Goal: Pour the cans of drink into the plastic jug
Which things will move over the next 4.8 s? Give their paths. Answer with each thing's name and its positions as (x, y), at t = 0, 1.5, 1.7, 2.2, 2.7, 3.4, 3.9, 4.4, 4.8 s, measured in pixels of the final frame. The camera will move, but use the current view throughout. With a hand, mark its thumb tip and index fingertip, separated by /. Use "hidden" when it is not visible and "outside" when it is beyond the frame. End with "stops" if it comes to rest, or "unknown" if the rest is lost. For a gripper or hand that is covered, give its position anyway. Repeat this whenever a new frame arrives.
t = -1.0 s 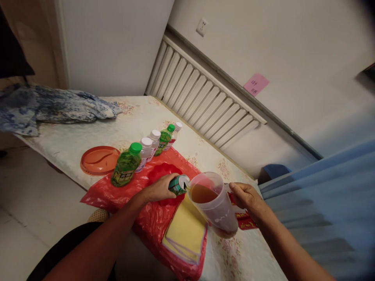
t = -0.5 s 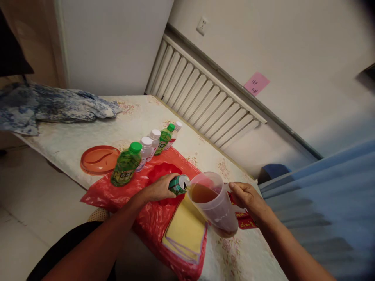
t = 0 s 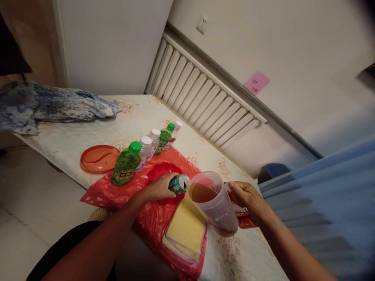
green drink can: (179, 184) (179, 185) (179, 185) (179, 186) (179, 185) (179, 186) (179, 185) (178, 188) (181, 211)
clear plastic jug: (214, 203) (214, 203) (214, 203) (214, 203) (214, 203) (214, 203) (213, 201) (217, 178) (198, 164)
left hand: (175, 195)/(182, 178) (175, 196)/(181, 180) (175, 196)/(181, 181) (175, 196)/(181, 180) (175, 196)/(181, 180) (175, 196)/(181, 181) (175, 196)/(182, 177) (174, 201)/(181, 179) (173, 230)/(184, 197)
right hand: (228, 182)/(239, 198) (226, 182)/(239, 197) (226, 182)/(239, 197) (226, 183)/(238, 196) (226, 183)/(237, 197) (225, 183)/(235, 197) (232, 182)/(240, 200) (248, 168)/(249, 186) (227, 164)/(223, 178)

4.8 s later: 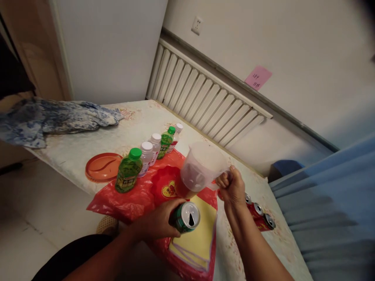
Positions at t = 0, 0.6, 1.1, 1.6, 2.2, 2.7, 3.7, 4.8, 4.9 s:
green drink can: (186, 217) (193, 228) (203, 226) (222, 242) (281, 264) (296, 259) (290, 244) (286, 242) (286, 241)
clear plastic jug: (201, 167) (187, 173) stops
left hand: (178, 237)/(189, 202) (184, 250)/(196, 216) (193, 243)/(204, 212) (206, 253)/(217, 226) (207, 223)/(206, 211) stops
right hand: (231, 165)/(228, 180) (210, 174)/(207, 186) (218, 217)/(217, 200) (213, 252)/(215, 221) (261, 260)/(265, 242) (281, 252)/(285, 243) (277, 239)/(282, 231) (270, 241)/(273, 237) (270, 241)/(273, 237)

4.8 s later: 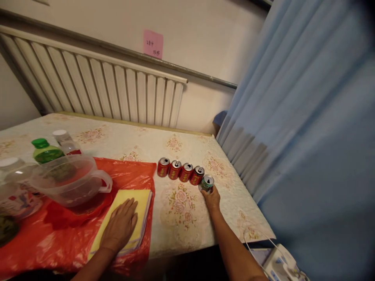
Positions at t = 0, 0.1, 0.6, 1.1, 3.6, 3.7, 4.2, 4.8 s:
green drink can: (207, 184) (206, 184) (202, 190) (198, 199) stops
green tea bottle with green cap: (6, 229) (6, 229) (6, 229) (6, 229) hidden (55, 239) (110, 245) (115, 243)
left hand: (137, 215)/(138, 202) (137, 215)/(138, 202) (132, 218)/(137, 206) (130, 223)/(134, 210) unknown
right hand: (204, 190)/(208, 185) (203, 190)/(208, 185) (203, 194)/(210, 188) (199, 209)/(205, 203) (178, 218)/(180, 213) (155, 231)/(159, 223) outside/(108, 257) outside/(101, 275)

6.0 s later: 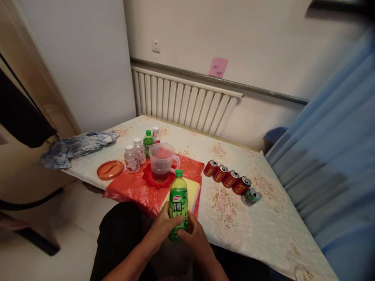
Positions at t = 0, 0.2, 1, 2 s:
right hand: (179, 232)/(179, 209) (179, 230)/(179, 210) (184, 225)/(182, 209) (186, 223)/(189, 202)

